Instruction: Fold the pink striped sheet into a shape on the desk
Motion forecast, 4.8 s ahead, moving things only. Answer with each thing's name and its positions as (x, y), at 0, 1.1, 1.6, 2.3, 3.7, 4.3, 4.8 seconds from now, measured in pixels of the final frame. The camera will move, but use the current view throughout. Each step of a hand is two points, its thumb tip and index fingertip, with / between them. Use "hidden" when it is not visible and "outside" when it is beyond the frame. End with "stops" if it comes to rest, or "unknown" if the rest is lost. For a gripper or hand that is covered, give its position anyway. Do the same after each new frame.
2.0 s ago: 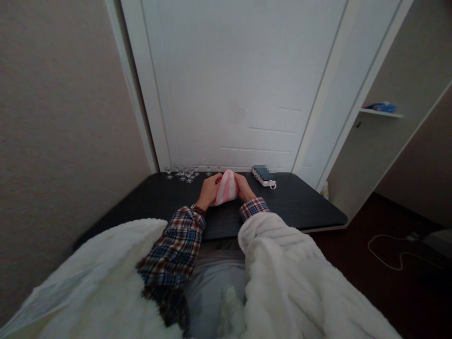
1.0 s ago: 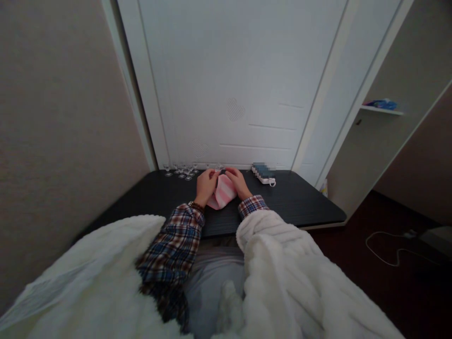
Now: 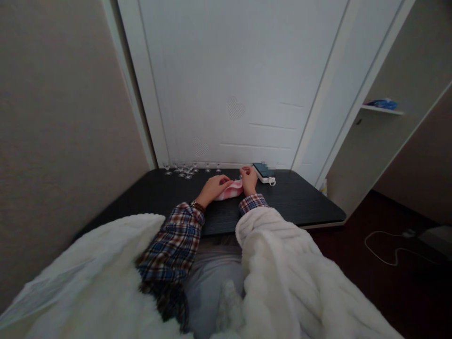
pink striped cloth: (230, 190) (232, 190) (233, 190) (219, 187) stops
left hand: (232, 182)/(231, 183) (228, 187)/(232, 186) (228, 185)/(231, 186) (214, 177)/(215, 179) (196, 180)/(191, 175) (198, 182)/(195, 179) (195, 182)/(194, 181)
right hand: (242, 169)/(243, 168) (250, 178)/(250, 175) (244, 178)/(245, 181) (221, 181)/(220, 181) (228, 181)/(226, 183) stops

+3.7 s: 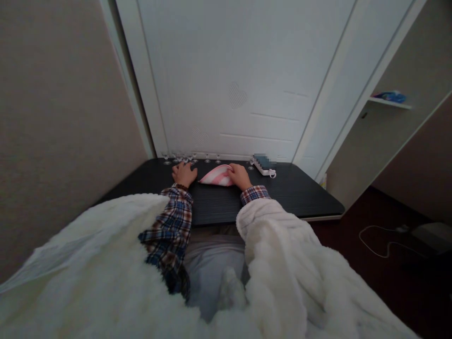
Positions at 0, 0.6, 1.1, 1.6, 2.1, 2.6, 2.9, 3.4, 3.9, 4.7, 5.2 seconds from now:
pink striped cloth: (219, 176) (219, 176) (220, 176) (219, 176) (221, 175) (228, 171) (225, 174) stops
small clear goblet: hidden hidden hidden (193, 165) (201, 164) (217, 166) stops
left hand: (197, 169)/(192, 164) (198, 171)/(196, 168) (195, 171)/(195, 170) (201, 171)/(201, 169) (200, 165)/(204, 165) (216, 168)/(219, 169) (216, 169)/(220, 170) (216, 169)/(221, 170) (218, 167)/(219, 166) (220, 167)/(219, 165) (220, 161)/(219, 165)
right hand: (229, 170)/(227, 173) (230, 171)/(227, 173) (230, 170)/(228, 172) (230, 170)/(227, 173) (232, 168)/(230, 171) (235, 160)/(233, 161) (229, 159)/(225, 163) (228, 162)/(225, 164) (225, 163)/(226, 163) stops

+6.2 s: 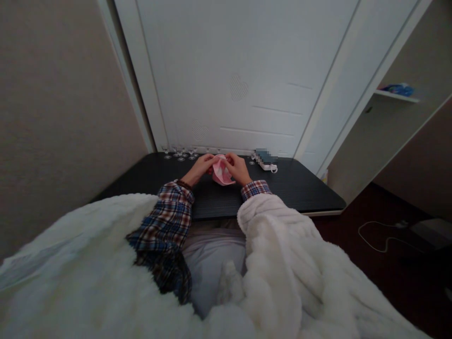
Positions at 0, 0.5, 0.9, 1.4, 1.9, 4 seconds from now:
pink striped cloth: (222, 171) (217, 172) (217, 172) (218, 173) (221, 178) (230, 178)
right hand: (222, 160)/(223, 161) (221, 158)/(222, 159) (222, 157)/(222, 162) (221, 163)/(220, 164) (222, 166)/(221, 170) (223, 166)/(227, 170)

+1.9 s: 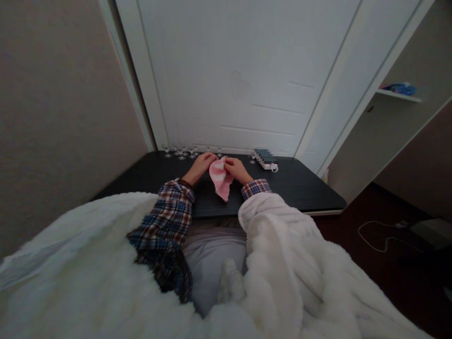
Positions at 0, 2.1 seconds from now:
pink striped cloth: (221, 177) (231, 177)

